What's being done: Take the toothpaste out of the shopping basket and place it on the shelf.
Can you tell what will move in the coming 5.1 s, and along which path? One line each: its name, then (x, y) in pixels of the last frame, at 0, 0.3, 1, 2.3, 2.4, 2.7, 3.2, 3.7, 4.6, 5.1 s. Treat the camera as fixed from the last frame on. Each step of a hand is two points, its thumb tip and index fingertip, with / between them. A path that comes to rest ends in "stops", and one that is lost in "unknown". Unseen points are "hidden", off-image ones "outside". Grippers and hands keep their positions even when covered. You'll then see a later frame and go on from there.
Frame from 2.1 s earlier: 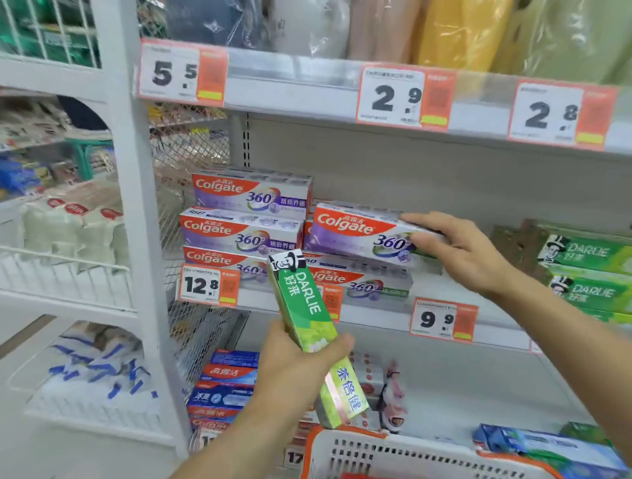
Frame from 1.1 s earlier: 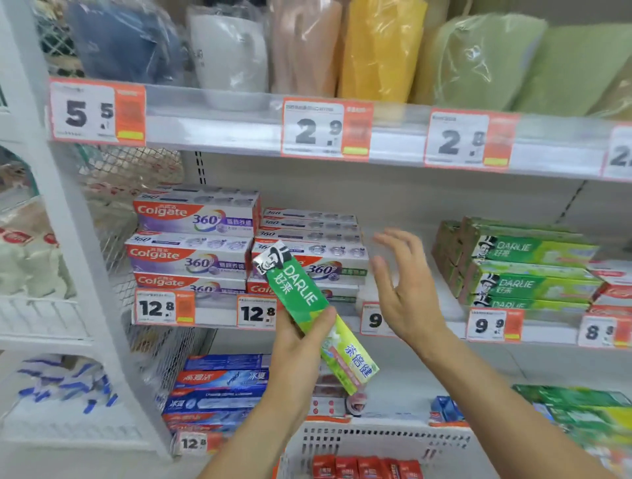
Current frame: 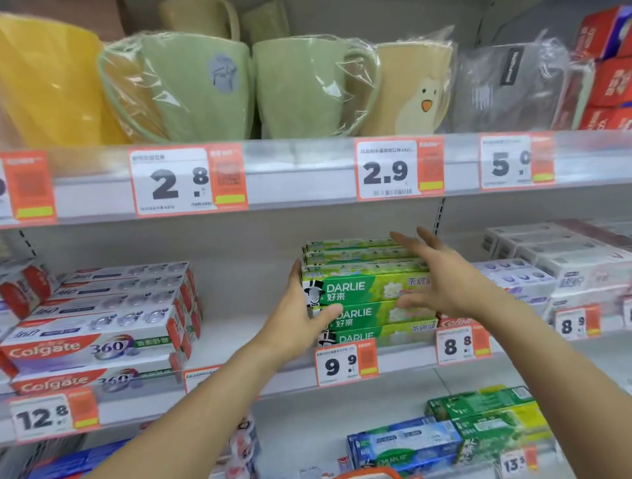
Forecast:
Colgate 360 box with purple label: hidden hidden hidden outside outside outside outside outside outside (86, 468)
left hand: (337, 308)/(325, 267) (342, 305)/(329, 259) (316, 316)/(288, 271) outside outside outside outside outside outside/(148, 476) outside/(108, 453)
right hand: (396, 305)/(389, 232) (401, 309)/(384, 237) (398, 312)/(390, 253) outside outside outside outside outside outside outside/(134, 439)

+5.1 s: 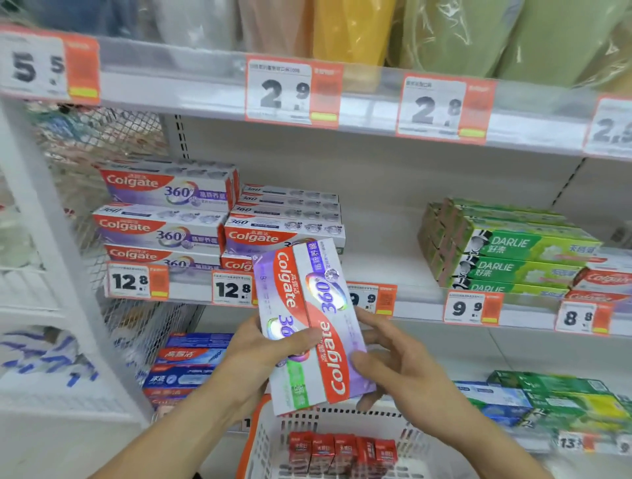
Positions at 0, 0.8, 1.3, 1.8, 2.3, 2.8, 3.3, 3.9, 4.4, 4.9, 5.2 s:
Colgate 360 box with green label: (286, 331) (205, 297) (188, 299) (205, 300) (208, 303) (225, 305) (283, 273) (297, 211) stops
Colgate 360 box with purple label: (334, 318) (322, 246) (164, 187) (151, 198) (153, 201) (135, 195) stops
left hand: (320, 347)/(312, 320) (226, 308)/(210, 286) (190, 296)/(182, 283) (213, 297)/(193, 284) (218, 297)/(198, 284) (211, 297)/(220, 284) (266, 280)/(252, 254) (235, 227)/(212, 180) (228, 230)/(213, 182) (222, 218)/(214, 181) (223, 222)/(213, 180)
right hand: (350, 353)/(347, 312) (362, 206)/(354, 168) (203, 192)/(222, 172) (185, 216)/(194, 180) (192, 224)/(196, 178) (223, 258)/(227, 246) (307, 311)/(303, 277) (319, 221)/(320, 185) (323, 241)/(327, 189) stops

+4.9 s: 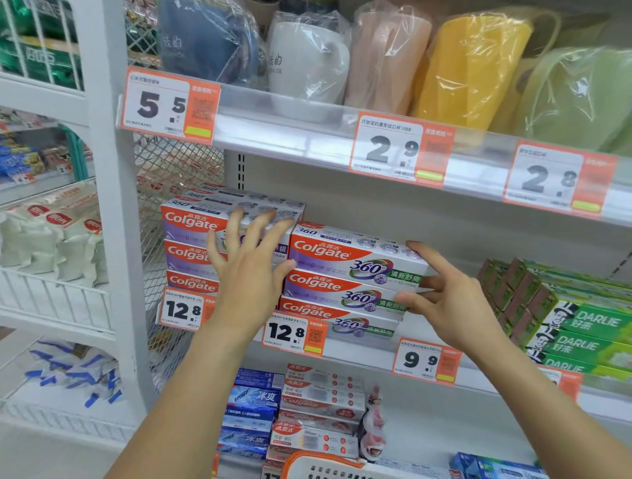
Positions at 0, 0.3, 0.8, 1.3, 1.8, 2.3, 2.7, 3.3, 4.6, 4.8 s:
Colgate 360 box with green label: (355, 260) (356, 260) (354, 258) (330, 251) stops
Colgate 360 box with purple label: hidden hidden hidden outside outside outside outside (439, 474) (239, 197) (240, 196)
left hand: (291, 258)/(290, 221) (292, 263)/(290, 220) (289, 264)/(286, 224) (337, 313)/(334, 308) outside outside outside outside/(409, 426) (258, 254)/(215, 211) (256, 260)/(213, 213)
right hand: (395, 294)/(404, 242) (399, 293)/(405, 241) (396, 290)/(403, 237) (439, 336)/(454, 320) outside outside outside outside/(455, 463) (283, 214)/(286, 186) (284, 210)/(283, 180)

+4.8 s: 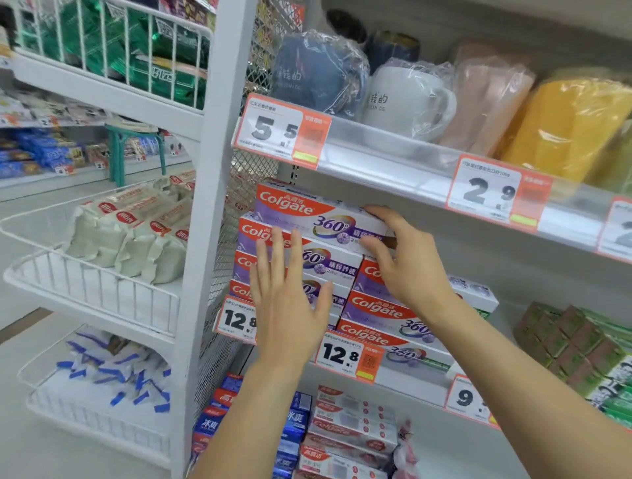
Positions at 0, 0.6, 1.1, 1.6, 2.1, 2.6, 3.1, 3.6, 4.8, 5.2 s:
Colgate 360 box with purple label: (321, 217) (308, 216) stops
red Optic White toothpaste box: hidden hidden hidden hidden outside outside outside (599, 354) (486, 340) (486, 340)
left hand: (328, 280)/(293, 231) (337, 281)/(296, 234) (346, 290)/(328, 269) outside outside outside outside (518, 422)/(502, 386) (469, 408)/(467, 399) outside
right hand: (363, 235)/(364, 207) (351, 253)/(357, 205) (373, 265)/(391, 221) outside outside outside outside (616, 356)/outside (562, 384)/(580, 372) outside

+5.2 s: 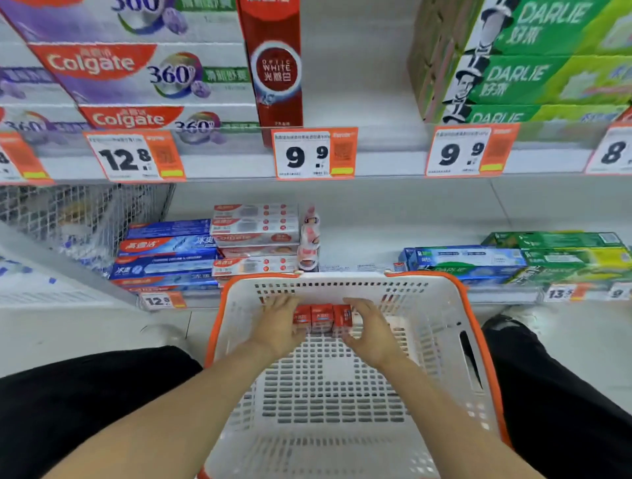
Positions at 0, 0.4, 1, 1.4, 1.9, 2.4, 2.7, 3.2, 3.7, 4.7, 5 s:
red Optic White toothpaste box: (342, 319) (352, 325) (419, 322) (382, 298) (393, 297) (381, 311) (392, 295) outside (343, 55) (333, 62) (333, 62)
red Optic White toothpaste box: (322, 319) (322, 318) (366, 342) (318, 354) (340, 314) (331, 325) (323, 316) (271, 233) (268, 233) (308, 226) (432, 119)
left hand: (306, 329)/(300, 299) (321, 330)/(325, 301) (376, 277)/(385, 288) (367, 282)/(363, 293) (387, 277)/(380, 270) (398, 304)/(386, 284) (376, 323)/(369, 268) (303, 177)/(291, 162) (302, 172)/(294, 158) (326, 136)/(326, 129) outside
right hand: (343, 336)/(345, 302) (344, 337)/(354, 314) (445, 324)/(432, 282) (443, 262)/(403, 241) (395, 237)/(412, 230) (422, 250)/(397, 248) (408, 241)/(413, 221) outside (323, 9)/outside (311, 209)/(315, 86) (439, 112)/outside

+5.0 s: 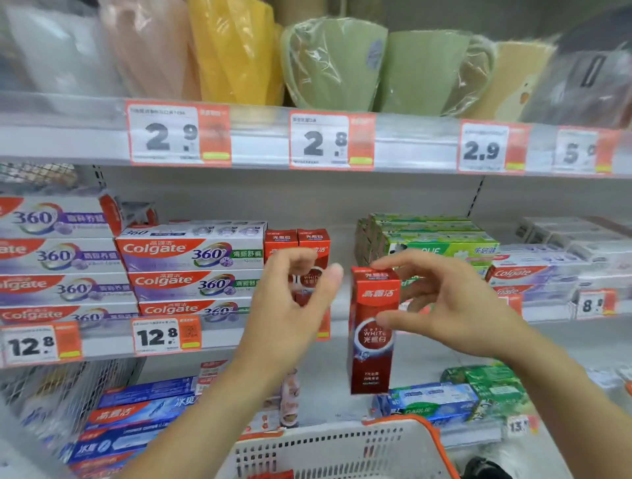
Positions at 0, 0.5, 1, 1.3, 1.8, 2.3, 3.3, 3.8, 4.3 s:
red Optic White toothpaste box: (373, 330) (374, 226) (326, 212) (313, 220) (309, 221) (312, 221) hidden hidden (314, 229)
red Optic White toothpaste box: (282, 475) (282, 475) (282, 475) (282, 475) (282, 475) (282, 475) (282, 475) outside (376, 464)
left hand: (344, 271)/(325, 260) (307, 253)/(291, 219) (303, 254)/(286, 228) (305, 250)/(286, 223) (306, 249)/(287, 221) (304, 254)/(285, 217) outside/(257, 470) outside (339, 433)/(324, 429)
right hand: (376, 322)/(372, 271) (372, 239)/(388, 205) (329, 224)/(333, 200) (324, 225)/(320, 215) (315, 222)/(314, 221) (320, 220)/(317, 216) outside/(303, 465) outside (371, 413)/(361, 386)

